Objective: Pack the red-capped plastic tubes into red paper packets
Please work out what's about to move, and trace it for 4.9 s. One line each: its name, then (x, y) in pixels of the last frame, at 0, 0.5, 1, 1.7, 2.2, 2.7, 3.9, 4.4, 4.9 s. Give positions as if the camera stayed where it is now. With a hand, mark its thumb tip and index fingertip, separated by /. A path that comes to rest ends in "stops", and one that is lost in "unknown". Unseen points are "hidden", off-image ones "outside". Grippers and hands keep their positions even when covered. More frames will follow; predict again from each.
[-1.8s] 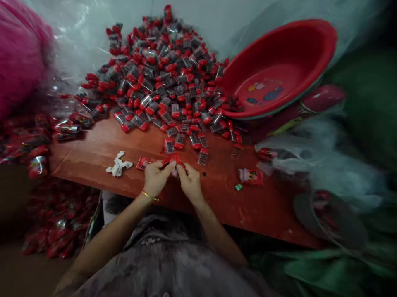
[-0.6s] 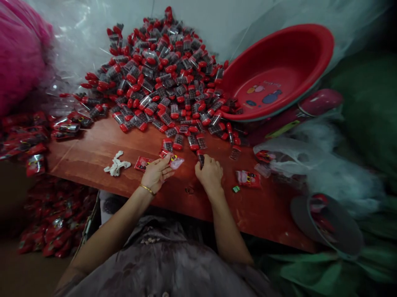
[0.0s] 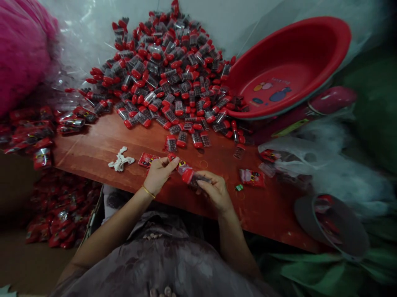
red paper packet: (179, 164) (180, 163) (180, 158) (173, 156) (168, 153) (174, 152) (178, 164) hidden hidden
red-capped plastic tube: (196, 179) (194, 176) (190, 173) (186, 168) (181, 166) (183, 166) (189, 172) hidden hidden
left hand: (181, 158)/(178, 165) (183, 161)/(183, 160) (189, 169)/(183, 165) (187, 163)/(188, 166) (181, 158)/(184, 161) (184, 160)/(188, 164) (192, 164)/(191, 167) unknown
right hand: (196, 180)/(191, 178) (192, 180)/(187, 178) (192, 174)/(188, 172) (187, 171)/(184, 170) (184, 175)/(182, 174) (185, 174)/(181, 175) (184, 177)/(187, 181) (230, 145)/(238, 144) (172, 154)/(173, 148)

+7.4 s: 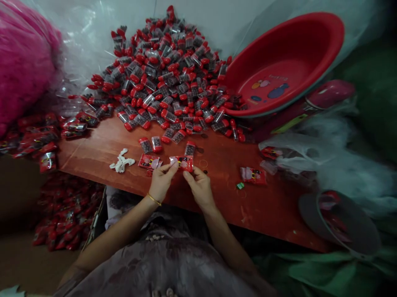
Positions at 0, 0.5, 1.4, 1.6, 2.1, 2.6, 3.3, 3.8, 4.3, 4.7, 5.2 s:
red paper packet: (182, 163) (180, 160) (168, 162) (164, 158) (162, 161) (171, 167) (167, 162) (166, 160) (158, 160) (105, 169) hidden
red-capped plastic tube: (190, 150) (190, 150) (190, 150) (191, 147) (191, 159) (188, 178) (186, 172) (176, 170) (167, 170) (115, 175) hidden
left hand: (180, 164)/(180, 165) (180, 163)/(182, 164) (170, 159)/(168, 162) (166, 156)/(163, 160) (162, 158)/(161, 161) (173, 165)/(172, 165) (180, 167)/(175, 167) (177, 166)/(176, 169) (168, 167)/(170, 172) (112, 174)/(120, 175) (65, 200)/(65, 198)
right hand: (187, 170)/(183, 165) (182, 168)/(178, 165) (182, 155)/(179, 167) (186, 149)/(194, 151) (189, 163)/(187, 156) (184, 182)/(180, 179) (180, 175)/(179, 171) (178, 172)/(178, 172) (168, 174)/(169, 174) (152, 149)/(154, 144) (154, 164)/(151, 157)

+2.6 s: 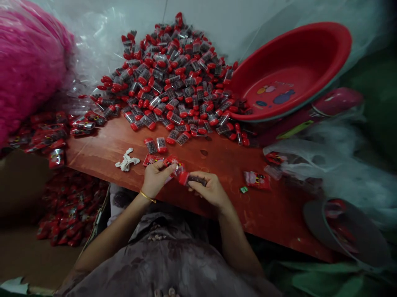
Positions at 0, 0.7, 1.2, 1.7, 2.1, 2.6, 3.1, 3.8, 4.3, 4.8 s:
red paper packet: (176, 167) (172, 163) (171, 160) (164, 160) (111, 166) hidden hidden hidden hidden hidden
red-capped plastic tube: (193, 179) (191, 173) (181, 170) (173, 170) (122, 173) hidden hidden hidden hidden hidden
red paper packet: hidden hidden hidden hidden hidden (150, 162) (153, 159) (166, 156) (163, 157) (162, 160)
red-capped plastic tube: (173, 136) (173, 136) (173, 136) (173, 136) (173, 136) (173, 136) (173, 136) (173, 136) (187, 155) (188, 165)
left hand: (178, 165)/(177, 165) (185, 168)/(180, 167) (182, 166)/(180, 170) (174, 167)/(175, 172) (119, 171)/(126, 173) (71, 196)/(72, 193) (151, 167)/(149, 161) (169, 155)/(169, 160) (164, 153)/(162, 157) (162, 155)/(160, 161)
right hand: (188, 182)/(184, 179) (184, 175)/(183, 172) (183, 172)/(182, 173) (173, 174)/(174, 174) (158, 149)/(159, 144) (158, 164)/(156, 157) (157, 163)/(154, 163) (172, 156)/(172, 167) (193, 158)/(184, 149) (184, 172)/(185, 164)

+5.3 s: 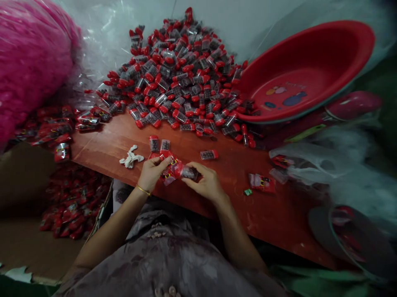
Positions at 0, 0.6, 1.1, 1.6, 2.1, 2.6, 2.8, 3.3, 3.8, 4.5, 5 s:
red paper packet: (174, 166) (171, 154) (171, 148) (168, 151) (169, 151) (172, 153) (176, 151) (175, 151) (179, 158) (93, 166) hidden
red-capped plastic tube: (188, 172) (185, 170) (187, 164) (185, 165) (186, 163) (185, 166) (186, 165) (185, 164) (189, 168) (109, 171) hidden
left hand: (174, 158)/(172, 160) (183, 162)/(176, 162) (183, 160)/(178, 165) (184, 154)/(182, 158) (185, 157)/(186, 157) (191, 161)/(193, 162) (183, 155)/(187, 160) (185, 157)/(187, 168) (192, 159)/(194, 163) (104, 163)/(112, 164) (86, 175)/(90, 174)
right hand: (184, 178)/(184, 168) (181, 171)/(182, 164) (184, 165)/(186, 156) (178, 168)/(182, 159) (187, 169)/(183, 172) (186, 170)/(182, 176) (188, 170)/(184, 173) (188, 167)/(183, 175) (188, 171)/(186, 176) (173, 161)/(171, 160) (162, 165)/(159, 163)

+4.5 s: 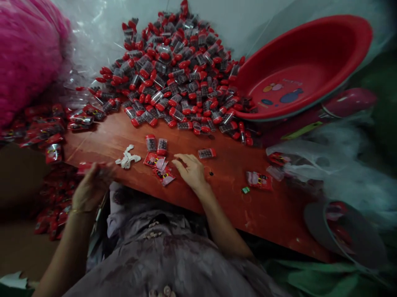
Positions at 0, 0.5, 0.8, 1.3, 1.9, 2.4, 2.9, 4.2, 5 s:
red paper packet: hidden (153, 159) (162, 157) (174, 158) (172, 153) (170, 155) (172, 157) (181, 151) (196, 162)
red-capped plastic tube: (207, 153) (207, 153) (207, 153) (207, 153) (209, 151) (198, 152) (201, 168) (189, 168) (196, 169)
left hand: (98, 165)/(107, 166) (80, 178)/(83, 177) (158, 164)/(157, 158) (179, 158)/(178, 159) (175, 151)/(167, 156) (169, 151)/(167, 158) (172, 152)/(171, 157) (193, 168)/(194, 169) (201, 174)/(199, 176)
right hand: (170, 161)/(169, 159) (160, 164)/(157, 163) (166, 163)/(162, 161) (179, 161)/(176, 168) (201, 147)/(209, 150) (199, 157)/(201, 153) (204, 172)/(201, 179) (186, 175)/(181, 189) (207, 167)/(204, 172)

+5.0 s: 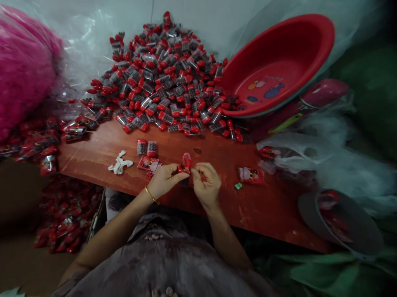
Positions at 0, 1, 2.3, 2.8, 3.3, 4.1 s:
red paper packet: (185, 163) (191, 169) (190, 168) hidden hidden hidden
right hand: (193, 167)/(192, 172) (185, 174)/(186, 171) (188, 171)/(190, 172) (190, 122)/(191, 119) (178, 141)/(183, 131) (155, 168)/(150, 168)

